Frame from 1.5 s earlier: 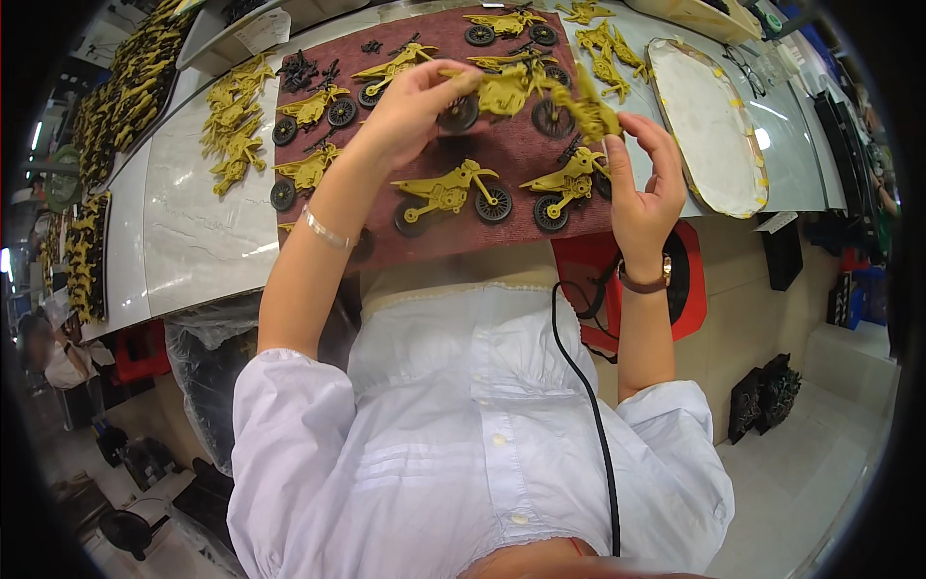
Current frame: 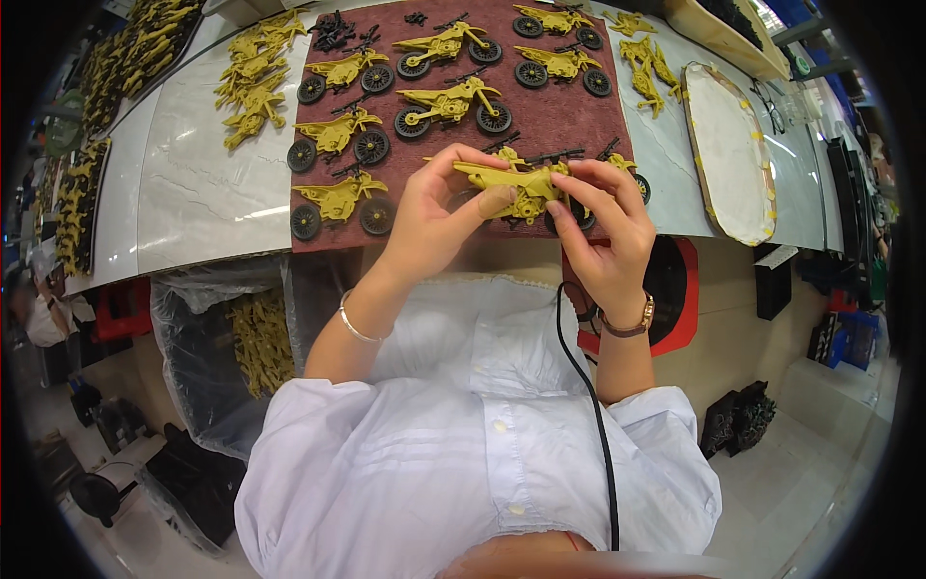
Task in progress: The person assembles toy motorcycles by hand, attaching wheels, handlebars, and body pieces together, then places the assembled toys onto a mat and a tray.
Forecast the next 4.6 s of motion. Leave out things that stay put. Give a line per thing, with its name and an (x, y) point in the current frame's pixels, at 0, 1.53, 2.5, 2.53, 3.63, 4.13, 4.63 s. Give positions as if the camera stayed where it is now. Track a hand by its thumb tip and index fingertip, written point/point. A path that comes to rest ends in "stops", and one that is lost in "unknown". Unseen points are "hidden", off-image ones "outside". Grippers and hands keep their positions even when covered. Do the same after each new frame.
yellow toy motorcycle: (521, 197) (537, 195) (541, 213) (541, 213) (544, 213) (550, 216) (516, 229)
yellow motorcycle body shell: (521, 184) (542, 182) (553, 200) (553, 200) (558, 203) (563, 206) (529, 218)
left hand: (508, 195)/(506, 170) (512, 216)/(508, 181) (512, 249)/(509, 237) (511, 249)/(508, 237) (509, 233)/(509, 197) (509, 241)/(514, 230) (512, 224)/(515, 180)
right hand: (560, 207)/(562, 180) (585, 199)/(577, 179) (537, 230)/(534, 216) (537, 230)/(534, 216) (537, 228)/(539, 208) (536, 237)/(538, 212) (514, 255)/(513, 225)

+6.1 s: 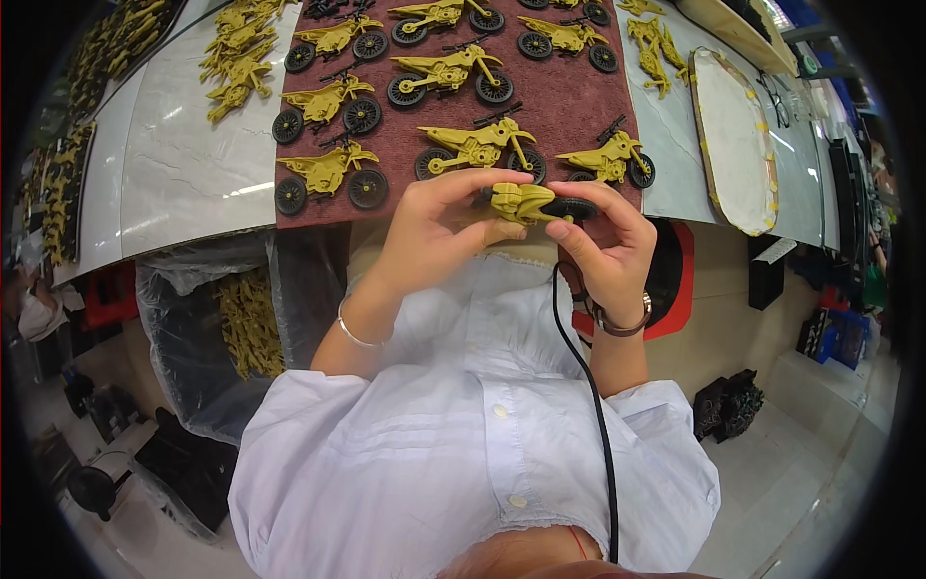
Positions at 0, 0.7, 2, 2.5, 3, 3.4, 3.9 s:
yellow toy motorcycle: (527, 203) (527, 210) (568, 94) stops
yellow toy motorcycle: (567, 39) (567, 39) (567, 39) (569, 42) (560, 2) (539, 128) (523, 175)
yellow motorcycle body shell: (654, 68) (654, 68) (657, 74) (664, 98) (695, 121) (602, 117) (526, 165)
left hand: (517, 235)/(523, 184) (518, 249)/(516, 191) (590, 90)/(575, 59) (542, 37)/(532, 17) outside (499, 83)/(526, 88) (495, 158)/(507, 147)
right hand: (547, 236)/(559, 190) (583, 203)/(568, 186) (661, 93)/(666, 90) (674, 123)/(677, 116) (698, 135)/(692, 123) (634, 152)/(647, 128) (570, 187)/(571, 161)

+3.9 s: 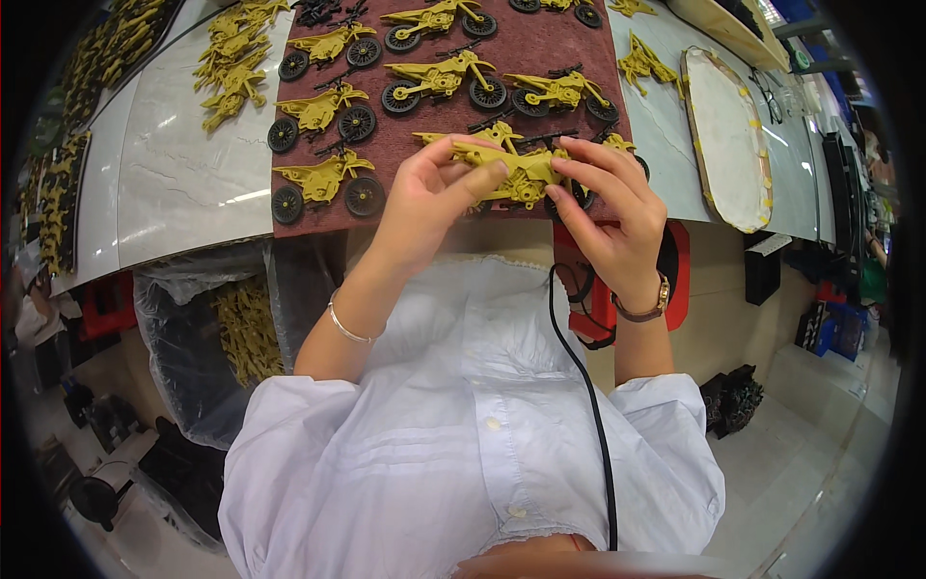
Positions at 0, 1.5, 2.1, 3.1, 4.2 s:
yellow toy motorcycle: (518, 179) (528, 200) (530, 172) (527, 187) (554, 114)
yellow motorcycle body shell: (521, 171) (526, 192) (535, 163) (527, 178) (559, 111)
left hand: (490, 164)/(502, 152) (515, 201)/(513, 172) (508, 208)/(509, 196) (494, 185)/(490, 153) (544, 137)/(541, 90)
right hand: (564, 191)/(566, 166) (559, 207)/(552, 170) (566, 201)/(562, 166) (560, 209)/(562, 171) (601, 149)/(600, 120)

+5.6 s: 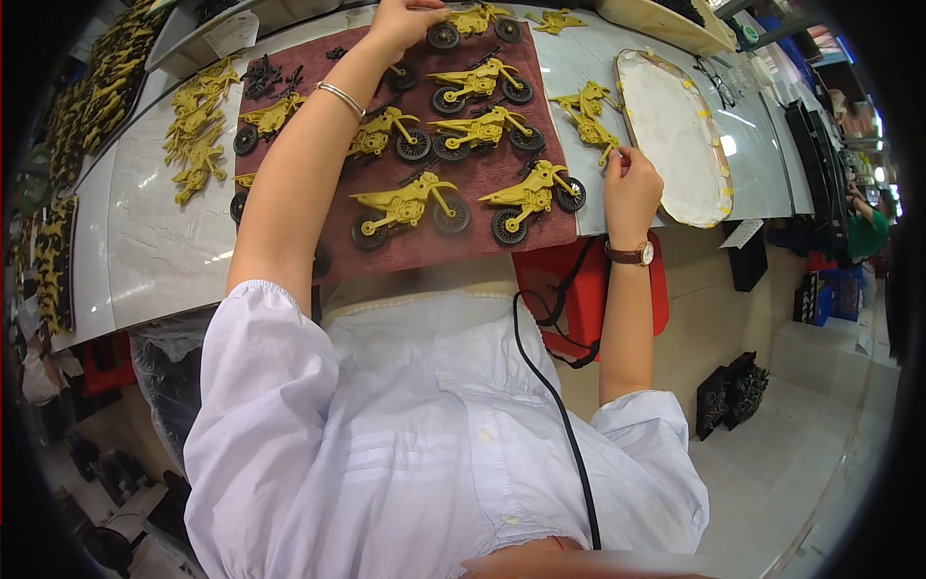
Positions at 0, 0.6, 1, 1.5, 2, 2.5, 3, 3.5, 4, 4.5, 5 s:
yellow toy motorcycle: (475, 22) (418, 163) (416, 231) (407, 241) (410, 247) (422, 258) (418, 219) (432, 230) (431, 228) (420, 238) (423, 264)
yellow motorcycle body shell: (595, 133) (530, 114) (440, 177) (412, 230) (407, 238) (418, 252) (419, 209) (435, 222) (432, 221) (420, 230) (418, 256)
left hand: (449, 17)/(446, 11) (379, 146)/(380, 129) (377, 209)/(411, 198) (323, 213)/(394, 205) (385, 239)/(401, 219) (407, 259)/(413, 230) (404, 246)/(410, 217) (415, 257)/(408, 225) (405, 249)/(404, 226) (392, 244)/(394, 203) (384, 236)/(386, 212)
right hand: (615, 156)/(620, 156) (563, 159)/(559, 157) (484, 210)/(488, 208) (484, 217)/(486, 207) (480, 224)/(479, 211) (466, 246)/(462, 220) (469, 242)/(476, 211) (461, 254)/(467, 216) (457, 258)/(462, 232) (454, 263)/(453, 236) (447, 284)/(445, 242)

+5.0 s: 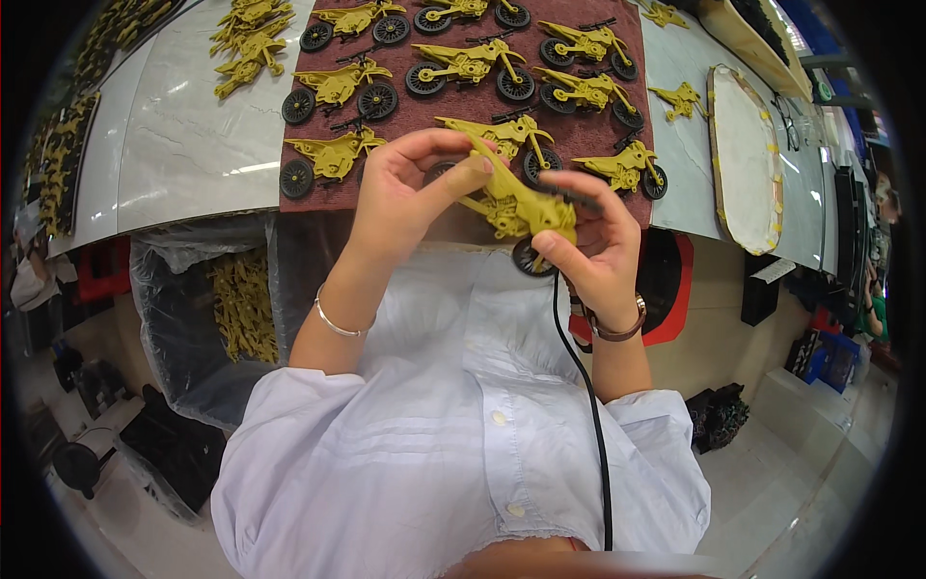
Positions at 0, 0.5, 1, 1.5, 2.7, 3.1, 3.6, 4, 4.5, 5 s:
yellow toy motorcycle: (518, 211) (525, 220) (520, 212) (502, 71) outside stops
yellow toy motorcycle: (354, 20) (354, 20) (354, 20) (354, 20) (368, 15) (354, 21) (349, 9) (444, 102) (483, 157) (491, 173)
yellow motorcycle body shell: (522, 201) (524, 224) (514, 217) (504, 66) hidden hidden hidden hidden hidden hidden
yellow motorcycle body shell: (680, 98) (680, 98) (680, 98) (680, 98) (684, 178) (685, 182) (698, 169) (557, 125) (488, 148) (491, 164)
left hand: (480, 170)/(485, 144) (500, 244)/(516, 203) (505, 239)/(512, 193) (504, 68)/(501, 36) (353, 20)/(359, 3) (324, 25)/(312, 19) outside/(329, 1) (372, 66)/(418, 68) (422, 121)/(468, 125) (470, 162)/(481, 139)
right hand: (535, 240)/(541, 195) (542, 239)/(546, 214) (560, 238)/(562, 199) (676, 111)/(686, 93) (691, 200)/(705, 184) (694, 205)/(707, 196) (699, 200)/(713, 194) (585, 170)/(613, 134) (537, 181)/(549, 136) (547, 170)/(573, 128)

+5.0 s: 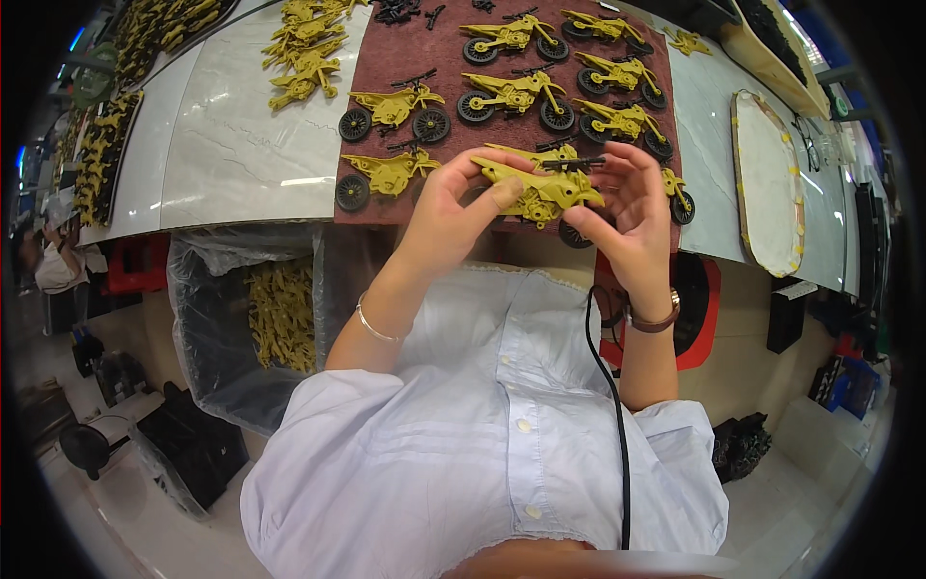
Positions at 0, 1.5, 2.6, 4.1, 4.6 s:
yellow toy motorcycle: (535, 197) (551, 203) (552, 232) (398, 18) (400, 30)
yellow motorcycle body shell: (538, 188) (562, 193) (556, 226) (389, 25) (399, 32)
yellow motorcycle body shell: (689, 42) (689, 42) (689, 42) (685, 40) (702, 97)
left hand: (517, 186)/(526, 165) (525, 211)/(524, 196) (523, 239)/(533, 199) (400, 20)/(391, 14) (378, 60)/(367, 28)
right hand: (585, 196)/(608, 157) (552, 235)/(557, 207) (560, 244)/(583, 197) (680, 33)/(687, 21) (696, 98)/(707, 100)

